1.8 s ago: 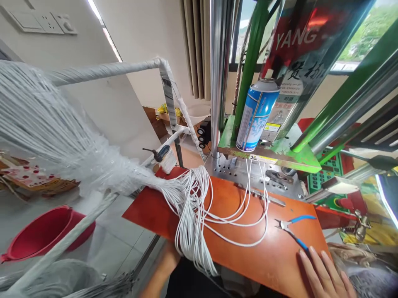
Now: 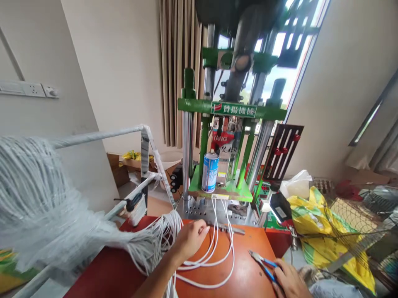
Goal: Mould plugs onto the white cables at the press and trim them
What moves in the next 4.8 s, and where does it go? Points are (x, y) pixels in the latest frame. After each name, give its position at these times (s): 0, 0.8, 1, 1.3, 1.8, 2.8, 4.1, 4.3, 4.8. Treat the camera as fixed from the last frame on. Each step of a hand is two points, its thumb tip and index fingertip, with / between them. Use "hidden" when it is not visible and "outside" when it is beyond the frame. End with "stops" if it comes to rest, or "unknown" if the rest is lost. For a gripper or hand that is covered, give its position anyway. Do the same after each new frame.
set of four white cables: hidden (179, 288) (183, 290) (185, 297) outside outside outside outside outside
metal plug holder bar: (226, 228) (226, 228) (226, 228) (226, 228) (226, 228) (226, 228) (257, 271) (257, 270) (262, 269)
left hand: (207, 227)/(206, 234) (163, 278)/(161, 266) (165, 277)/(168, 270) (146, 287)/(150, 277) outside (272, 283)/outside (269, 274)/(262, 291) (270, 277)/(263, 296) (252, 251)/(246, 261)
right hand: (274, 276)/(270, 269) (183, 294)/outside (190, 297)/outside outside outside (266, 263)/(258, 265) (270, 286)/(263, 275) (269, 288)/(263, 275) (272, 285)/(264, 267)

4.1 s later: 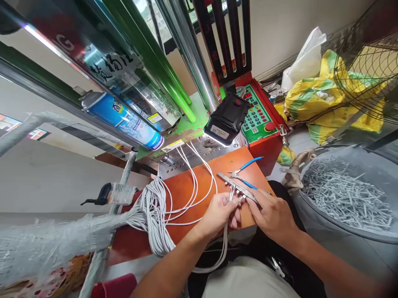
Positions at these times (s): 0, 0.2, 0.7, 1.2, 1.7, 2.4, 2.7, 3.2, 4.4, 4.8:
set of four white cables: (199, 186) (199, 186) (199, 186) (199, 186) (199, 186) (199, 186) (199, 186) (199, 186) (194, 176) (192, 193)
set of four white cables: (226, 232) (227, 233) (220, 239) (224, 235) (227, 233) (225, 230) (224, 229) (224, 228) (228, 217) (228, 217)
metal plug holder bar: (239, 190) (239, 189) (241, 189) (240, 189) (240, 190) (239, 190) (238, 190) (239, 193) (231, 201) (231, 201)
left hand: (242, 195)/(241, 207) (244, 197)/(242, 210) (224, 182)/(224, 189) (235, 191)/(234, 203) (231, 190)/(227, 200) (217, 185)/(215, 190) (220, 193)/(217, 198) (224, 188)/(221, 198) (176, 139)/(184, 144) (180, 180)/(195, 186)
right hand: (251, 198)/(245, 191) (250, 200)/(245, 191) (251, 198)/(243, 187) (249, 200)/(245, 192) (250, 199)/(243, 192) (251, 200)/(245, 192) (249, 200)/(244, 191) (249, 206)/(242, 195) unknown

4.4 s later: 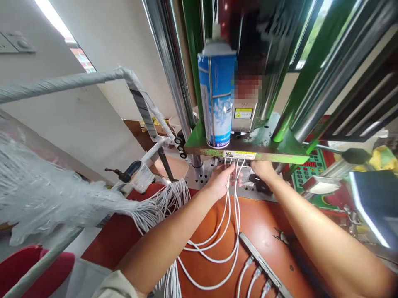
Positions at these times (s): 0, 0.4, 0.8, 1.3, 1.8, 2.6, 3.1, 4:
set of four white cables: (230, 207) (236, 244) (242, 269) (242, 264) (256, 242) (257, 242) (254, 236) (240, 236)
metal plug holder bar: hidden (251, 187) (262, 207) (256, 206) stops
white plastic runner scrap: hidden (246, 198) (255, 225) (295, 222) hidden hidden hidden hidden
left hand: (238, 162)/(240, 169) (248, 224)/(250, 234) (255, 263)/(256, 273) (260, 258)/(260, 274) (273, 237)/(275, 257) (272, 240)/(274, 263) (262, 232)/(259, 252) (251, 240)/(271, 237)

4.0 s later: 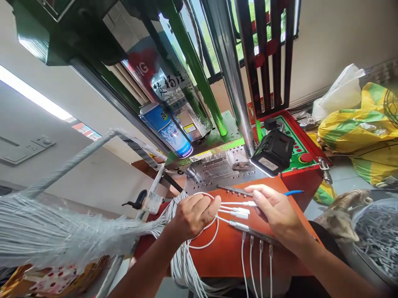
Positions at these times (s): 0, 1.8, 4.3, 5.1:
set of four white cables: (219, 214) (178, 232) hidden hidden
set of four white cables: (257, 265) (227, 194) (227, 199) (227, 199)
set of four white cables: hidden hidden (207, 288) (182, 285)
left hand: (213, 210)/(223, 203) (211, 168)/(215, 165) (186, 260)/(190, 268) (202, 280)/(213, 278)
right hand: (251, 191)/(243, 194) (219, 152)/(218, 151) outside/(213, 291) outside

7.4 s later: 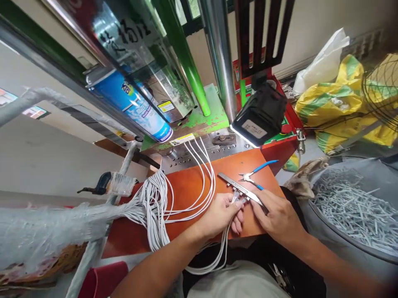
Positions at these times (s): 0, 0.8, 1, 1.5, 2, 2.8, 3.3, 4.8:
set of four white cables: (206, 178) (206, 178) (206, 178) (206, 178) (206, 178) (206, 178) (206, 178) (205, 187)
set of four white cables: (225, 236) (226, 237) (226, 232) (225, 229) (222, 232) (223, 234) (222, 232) (226, 223)
metal plug holder bar: (241, 190) (243, 191) (245, 190) (245, 191) (244, 189) (242, 192) (238, 191) (233, 199)
left hand: (249, 200)/(243, 210) (252, 199)/(244, 211) (246, 195)/(241, 205) (248, 197)/(240, 207) (224, 179)/(225, 189) (234, 187)/(234, 201) (225, 195)/(224, 203) (198, 141)/(202, 147)
right hand: (254, 200)/(246, 191) (254, 203)/(246, 194) (255, 200)/(246, 187) (254, 202)/(247, 191) (255, 200)/(247, 186) (254, 208)/(243, 190) (253, 205)/(244, 190) (251, 209)/(245, 197)

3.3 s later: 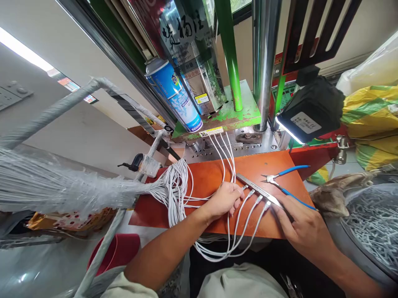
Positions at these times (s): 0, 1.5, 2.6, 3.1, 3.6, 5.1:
set of four white cables: (228, 166) (222, 180) (222, 177) (221, 175) (214, 184) (237, 196)
set of four white cables: (239, 228) (244, 220) stops
metal plug holder bar: hidden hidden hidden hidden (236, 140) (235, 159)
metal plug holder bar: (260, 190) (252, 198) (258, 200) stops
left hand: (246, 192)/(243, 200) (223, 137)/(226, 142) (223, 135)/(226, 142) (215, 131)/(223, 138) (215, 169)/(225, 178) (238, 191)/(248, 207)
right hand: (276, 208)/(268, 190) (272, 212)/(266, 199) unknown

